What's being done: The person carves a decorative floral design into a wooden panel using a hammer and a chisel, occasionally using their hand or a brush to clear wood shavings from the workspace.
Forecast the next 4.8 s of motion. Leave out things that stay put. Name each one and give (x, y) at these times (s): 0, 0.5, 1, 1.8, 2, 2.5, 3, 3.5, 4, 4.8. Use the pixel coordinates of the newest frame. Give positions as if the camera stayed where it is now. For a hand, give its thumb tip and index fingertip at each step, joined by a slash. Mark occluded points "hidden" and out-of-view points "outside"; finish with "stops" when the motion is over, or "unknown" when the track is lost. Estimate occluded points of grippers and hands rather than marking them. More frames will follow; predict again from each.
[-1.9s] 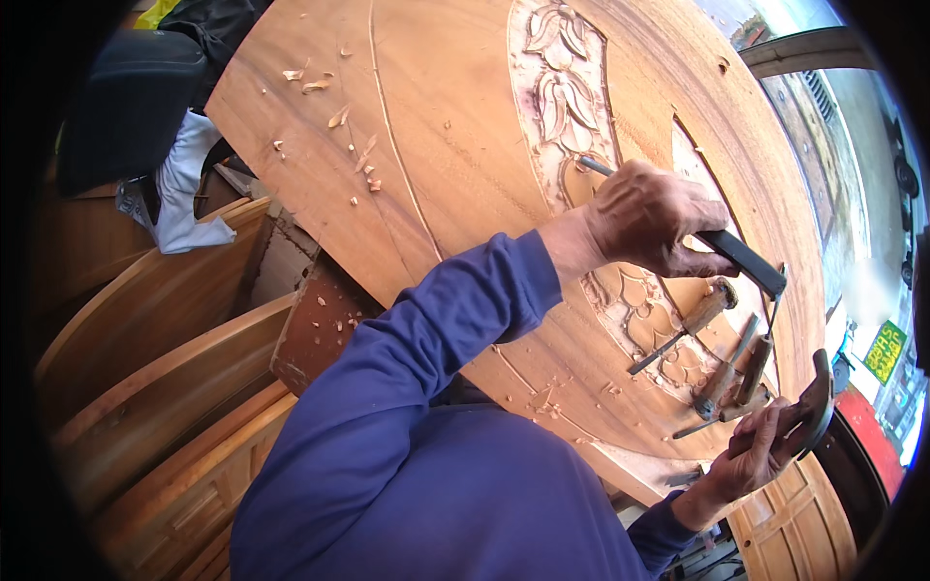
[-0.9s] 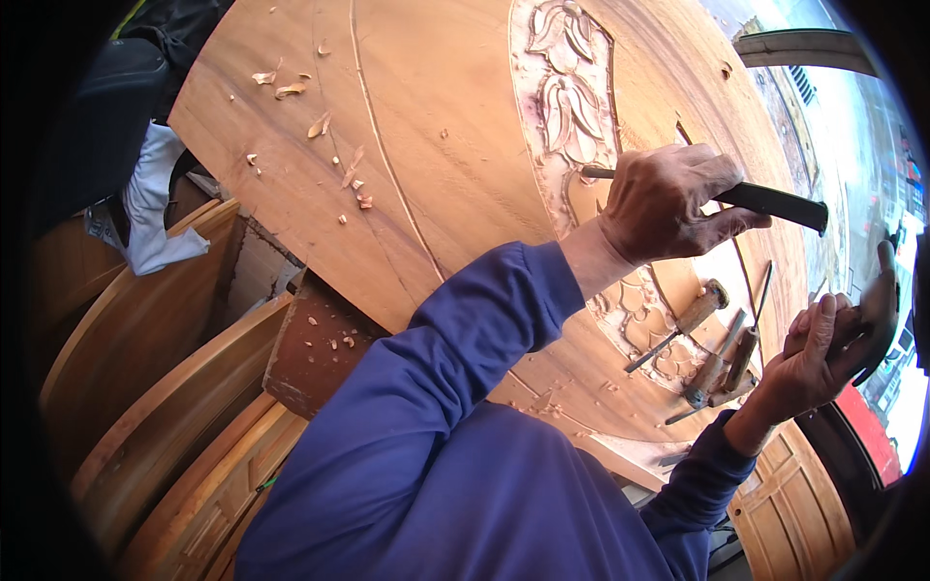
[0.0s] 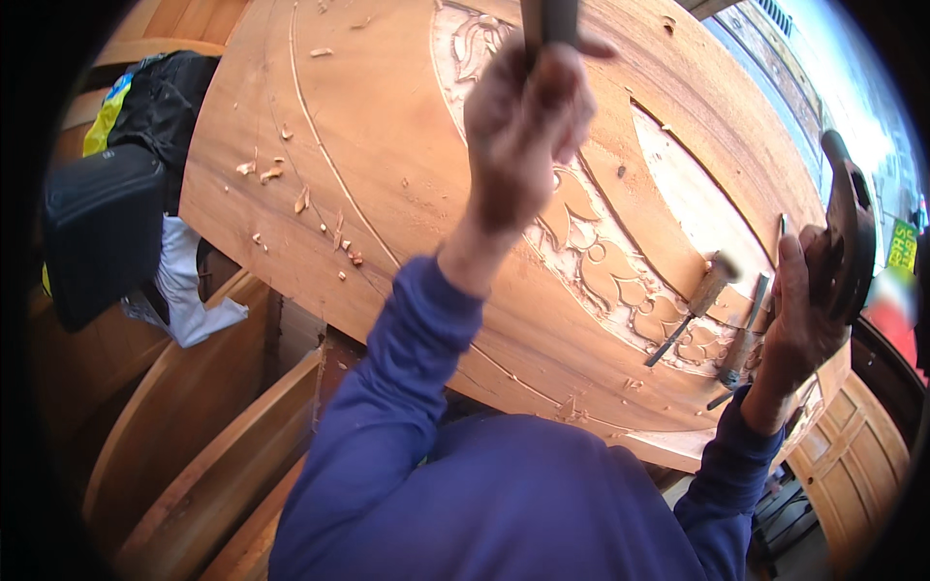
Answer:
grey-handled chisel with blue collar: (551, 36) (534, 80) (425, 219) (469, 295) (490, 301) (484, 253) (437, 250) (457, 278) (446, 181) (443, 110)
claw hammer with short wooden handle: (843, 247) (803, 291) (804, 306) (805, 330) (807, 321) (498, 416) (799, 203) (779, 155) (335, 173) (462, 8)
left hand: (553, 62)/(599, 59) outside (374, 247)/(362, 194) (493, 275)/(445, 290) (517, 263)/(477, 292) (541, 223)/(515, 205) (457, 216)/(420, 210) (485, 241)/(450, 246) (491, 148)/(474, 148) (474, 54)/(488, 89)
right hand: (791, 241)/(841, 204) (761, 299)/(797, 269) (757, 314)/(792, 285) (753, 340)/(787, 309) (757, 330)/(800, 295) (621, 355)/(493, 412) (783, 222)/(830, 168) (766, 196)/(817, 89) (519, 60)/(290, 142) unknown

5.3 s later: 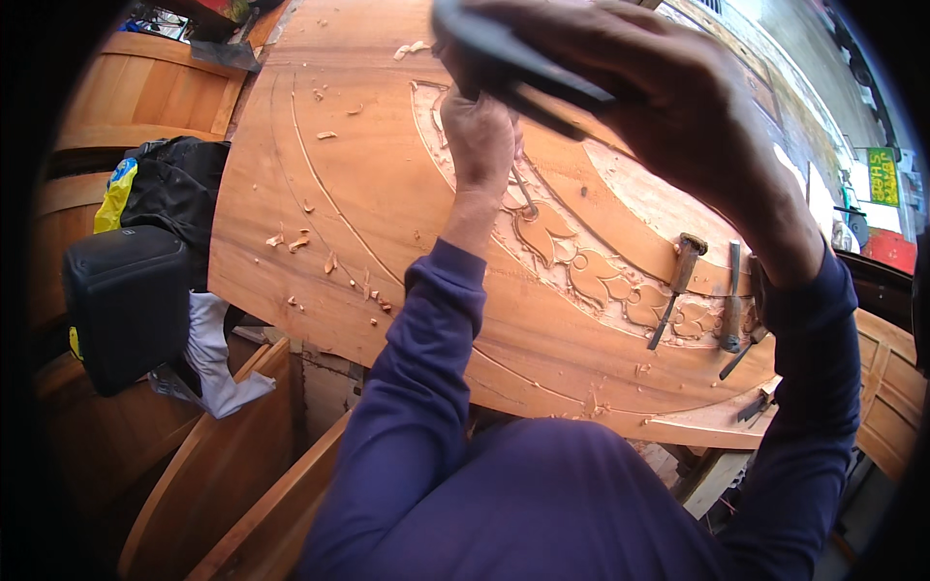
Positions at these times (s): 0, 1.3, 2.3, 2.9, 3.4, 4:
grey-handled chisel with blue collar: (511, 167) (509, 121) (518, 112) (426, 122) (334, 570) outside
claw hammer with short wooden handle: (501, 61) (515, 59) hidden (619, 102) (661, 396) (681, 401)
left hand: (495, 78)/(500, 101) (538, 86)/(534, 115) (566, 98)/(551, 125) (435, 98)/(457, 140) (261, 550)/(251, 503) outside
right hand: (550, 72)/(489, 27) (573, 64)/(491, 22) (710, 27)/outside (652, 133)/(615, 69) (662, 406)/(679, 379) (687, 411)/(699, 394)

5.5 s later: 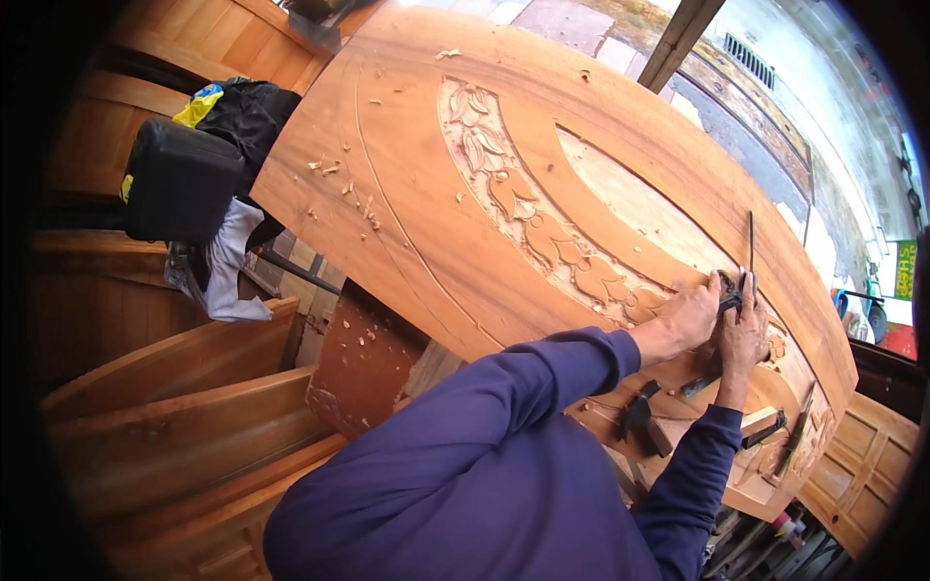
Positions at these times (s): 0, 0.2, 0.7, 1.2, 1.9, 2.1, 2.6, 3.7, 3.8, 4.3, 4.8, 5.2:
grey-handled chisel with blue collar: (731, 296) (743, 297) (721, 254) (746, 280) (734, 291) stops
claw hammer with short wooden handle: (644, 421) (644, 421) (644, 421) (644, 421) (644, 421) (644, 421) (644, 421) (642, 425) (641, 425) (674, 418) (693, 379) (637, 345)
gouge with mushroomed wooden handle: (631, 258) (631, 258) (631, 258) (631, 258) (631, 258) (631, 258) (731, 324) (582, 276) (581, 272) (583, 272) (579, 267) (576, 261)
left hand: (712, 315)/(708, 271) (734, 317)/(724, 277) (715, 283)/(719, 247) (730, 298)/(740, 279) (579, 341)/(587, 311) (580, 337)/(582, 304) (583, 336)/(587, 305) (615, 304)/(615, 298) (610, 298)/(602, 295) stops
right hand: (732, 304)/(751, 276) (742, 312)/(765, 288) outside outside (760, 361)/(760, 356) (745, 344)/(752, 339) (724, 305)/(747, 288) (643, 442)/(670, 422) (643, 445)/(666, 428) (652, 417)/(684, 407) (660, 381)/(697, 371) (619, 351)/(656, 345)

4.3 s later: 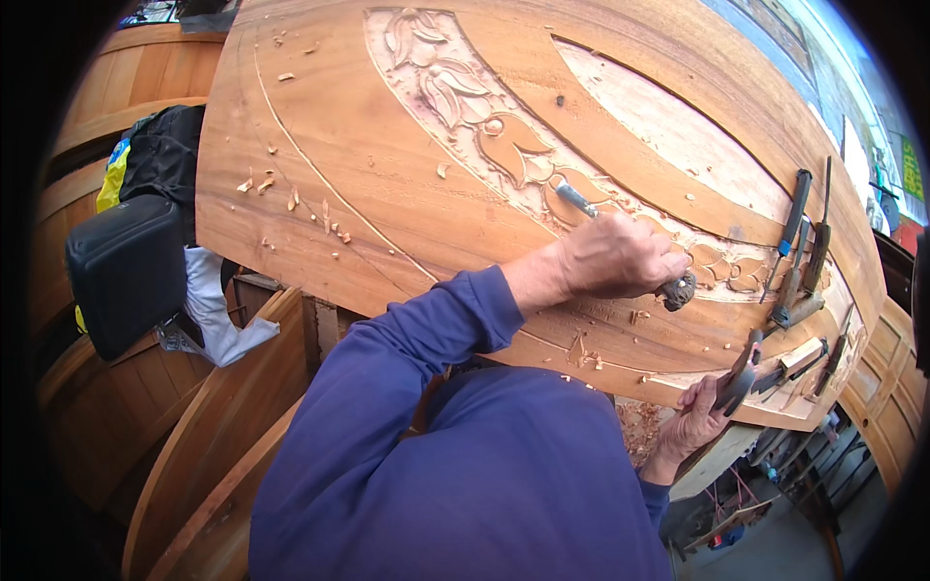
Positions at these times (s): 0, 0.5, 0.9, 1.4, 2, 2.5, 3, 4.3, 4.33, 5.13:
claw hammer with short wooden handle: (734, 383) (758, 358) (695, 314) (781, 364) (781, 354) (734, 337) (752, 338) (733, 327) (735, 328) (727, 339)
gouge with mushroomed wooden handle: (632, 250) (628, 247) (625, 244) (623, 247) (627, 249) (631, 239) (629, 239) (431, 204) (405, 201) (465, 151)
left hand: (669, 267)/(656, 264) (672, 269)/(659, 266) (672, 270)/(659, 267) (670, 273)/(658, 271) (675, 277)/(661, 274) (684, 268)/(671, 265) (673, 262)/(667, 260) (552, 170)/(518, 139) (540, 170)/(506, 135) (493, 150)/(438, 122)
right hand: (711, 381)/(742, 365) (722, 353)/(759, 338) (675, 320)/(715, 309) (743, 347)/(796, 353) (743, 341)/(797, 342) (696, 329)/(749, 325) (689, 320)/(724, 308) (691, 319)/(740, 308) (691, 319)/(742, 309) (683, 339)/(728, 321)

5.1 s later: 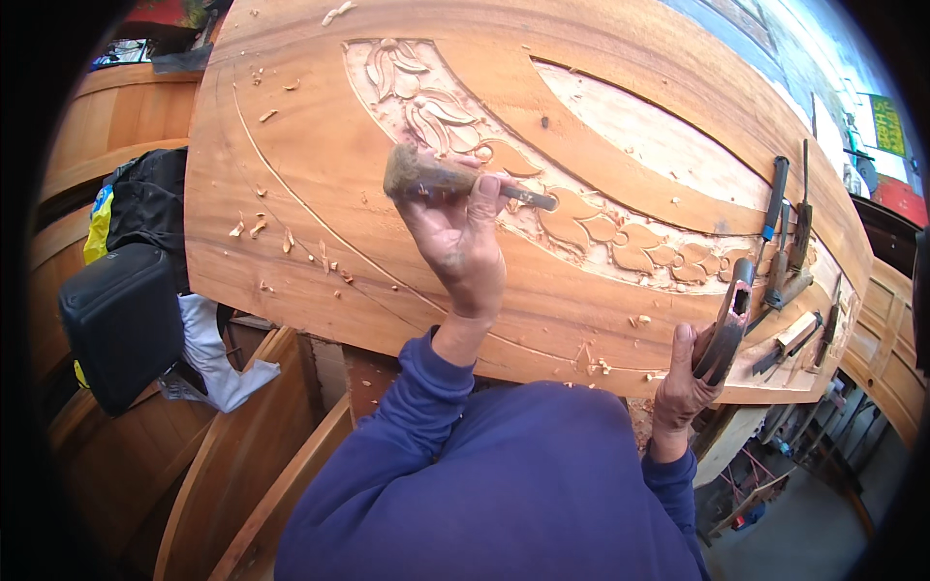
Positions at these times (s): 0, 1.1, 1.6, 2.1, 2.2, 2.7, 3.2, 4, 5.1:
claw hammer with short wooden handle: (725, 331) (489, 4) (376, 173) (278, 102) (394, 179) (555, 133) (713, 274) (766, 91) (683, 154)
gouge with mushroomed wooden handle: (462, 183) (467, 172) (461, 172) (472, 169) (484, 167) (594, 242) (572, 119) (581, 123) (567, 166)
left hand: (487, 179)/(430, 155) (485, 168)/(437, 153) (490, 170)/(447, 158) (502, 172)/(451, 155) (513, 170)/(459, 148) (602, 245)/(590, 213) (594, 57)/(600, 75) (608, 74)/(617, 87) (569, 172)/(581, 151)
right hand: (682, 336)/(723, 313) (450, 12)/outside (389, 95)/(324, 117) (377, 74)/(281, 107) (419, 82)/(319, 107) (642, 145)/(580, 105) (690, 300)/(716, 256) (710, 126)/(727, 83) (685, 193)/(694, 127)

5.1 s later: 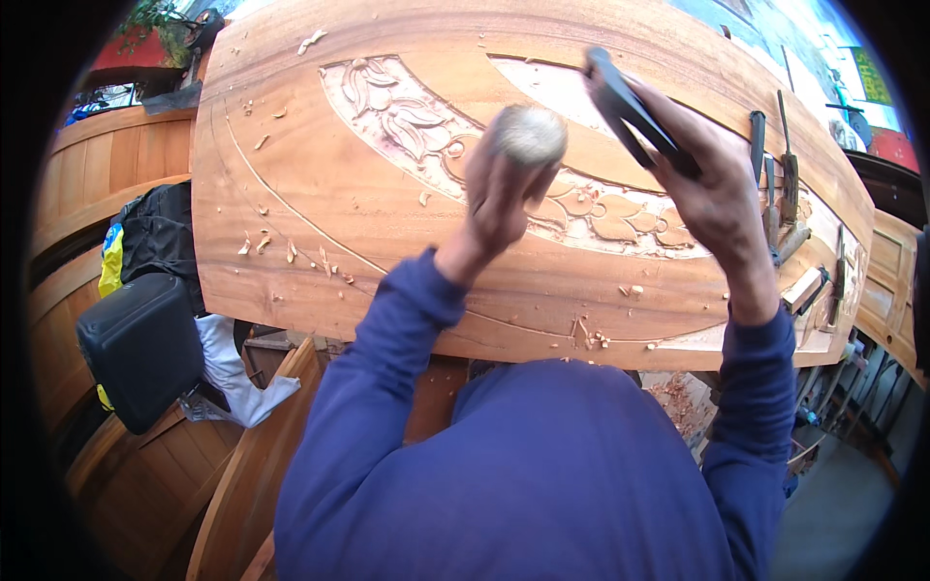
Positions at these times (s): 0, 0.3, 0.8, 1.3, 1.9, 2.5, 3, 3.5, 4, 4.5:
claw hammer with short wooden handle: (636, 116) (709, 238) (726, 262) (736, 254) (710, 239) (418, 366) (418, 344) (531, 165) (741, 340) (746, 333)
gouge with mushroomed wooden handle: (526, 145) (411, 249) (474, 264) (485, 265) (490, 265) (485, 252) (485, 230) (490, 146) (700, 192) hidden
left hand: (526, 150)/(539, 131) (417, 254)/(390, 220) (481, 252)/(454, 263) (488, 251)/(468, 260) (495, 250)/(474, 255) (497, 233)/(472, 237) (500, 211)/(490, 212) (519, 143)/(483, 141) (714, 199)/(693, 168) (759, 151)/(761, 111)
right hand: (648, 154)/(640, 88) (678, 265)/(696, 229) (692, 284)/(698, 271) (700, 280)/(707, 267) (672, 274)/(678, 250) (447, 310)/(406, 354) (438, 281)/(395, 342) (600, 128)/(524, 150) (719, 340)/(726, 335) (722, 337)/(736, 322)

